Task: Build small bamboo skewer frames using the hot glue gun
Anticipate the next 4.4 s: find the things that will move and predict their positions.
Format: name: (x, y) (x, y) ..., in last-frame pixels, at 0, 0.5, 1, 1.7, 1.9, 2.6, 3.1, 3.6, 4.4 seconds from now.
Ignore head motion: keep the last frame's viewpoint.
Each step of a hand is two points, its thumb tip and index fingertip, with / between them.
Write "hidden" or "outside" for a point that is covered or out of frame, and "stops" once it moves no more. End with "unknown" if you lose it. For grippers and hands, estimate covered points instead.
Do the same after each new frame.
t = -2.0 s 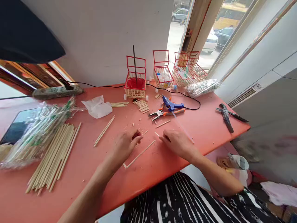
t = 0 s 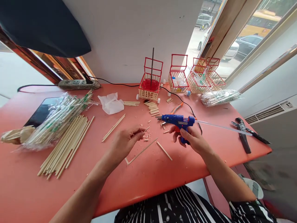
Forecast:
blue hot glue gun: (179, 122) (176, 126) (176, 125) (175, 125) (175, 125) (175, 125) (176, 125) (175, 125) (175, 128)
right hand: (180, 128)/(172, 129) (177, 132)/(172, 139) (175, 133)/(173, 139) (175, 134)/(173, 140) (174, 134)/(174, 141) (175, 133)/(177, 141) (175, 133)/(178, 141) (175, 134)/(180, 143) (173, 137)/(177, 143)

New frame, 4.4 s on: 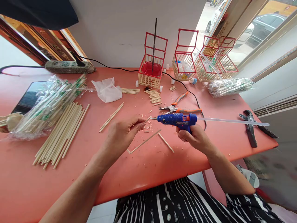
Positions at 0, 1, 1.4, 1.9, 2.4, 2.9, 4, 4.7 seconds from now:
blue hot glue gun: (180, 120) (180, 120) (181, 120) (182, 119) (183, 119) (185, 117) (205, 95) (190, 102)
bamboo skewer frame: (143, 139) (143, 139) (140, 141) (141, 141) (141, 139) (141, 137) (135, 134) (134, 136)
left hand: (146, 123)/(147, 125) (146, 123)/(147, 125) (146, 124)/(148, 125) (147, 124)/(149, 126) (145, 122)/(148, 125) (150, 125)/(152, 128) (142, 118)/(145, 118) (141, 118)/(142, 118)
right hand: (177, 130)/(182, 136) (178, 130)/(180, 135) (178, 128)/(181, 134) (180, 128)/(180, 133) (180, 128)/(179, 132) (182, 127)/(179, 129) (209, 103)/(206, 90) (195, 108)/(191, 101)

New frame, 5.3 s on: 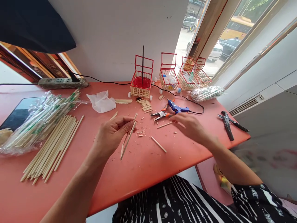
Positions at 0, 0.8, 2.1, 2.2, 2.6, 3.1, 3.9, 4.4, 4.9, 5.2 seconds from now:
bamboo skewer frame: (128, 139) (135, 141) (143, 143) (143, 143) (143, 143) (143, 141) stops
short bamboo stick: (158, 144) (160, 124) (157, 130) (157, 129) (157, 129) (155, 125) (152, 121) stops
left hand: (135, 122)/(136, 123) (137, 124)/(140, 125) (144, 130)/(146, 131) (144, 130)/(146, 130) (144, 130)/(146, 131) (145, 129)/(145, 130) (143, 128)/(143, 129) stops
right hand: (174, 122)/(170, 121) (156, 121)/(157, 121) (152, 124)/(156, 130) (152, 124)/(156, 129) (151, 124)/(155, 130) (156, 124)/(157, 127) (153, 121)/(154, 125) (150, 123)/(153, 127) (151, 122)/(153, 125) (152, 120)/(153, 125)

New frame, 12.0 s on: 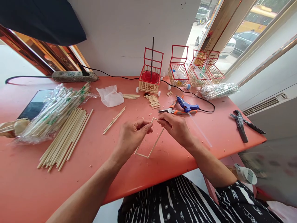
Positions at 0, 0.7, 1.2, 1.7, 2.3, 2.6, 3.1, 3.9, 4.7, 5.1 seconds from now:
left hand: (152, 124)/(153, 128) (152, 124)/(151, 113) (153, 124)/(151, 114) (153, 123)/(151, 115) (152, 124)/(153, 115) (152, 124)/(154, 116) (152, 125)/(148, 108) (153, 124)/(153, 125) stops
right hand: (158, 120)/(161, 125) (159, 120)/(161, 123) (159, 120)/(160, 124) (158, 120)/(160, 123) (158, 120)/(160, 123) (158, 120)/(159, 123) (158, 120)/(160, 123) (158, 120)/(160, 123) (158, 120)/(160, 124) (160, 117)/(158, 119)

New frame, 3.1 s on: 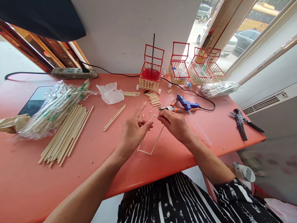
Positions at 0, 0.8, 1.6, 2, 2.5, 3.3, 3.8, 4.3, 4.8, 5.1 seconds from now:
left hand: (153, 122)/(148, 106) (153, 122)/(154, 122) (153, 122)/(153, 124) stops
right hand: (159, 117)/(161, 121) (159, 118)/(160, 121) (159, 118)/(161, 121) (161, 115)/(158, 116) (164, 113)/(161, 120) (161, 117)/(162, 122) stops

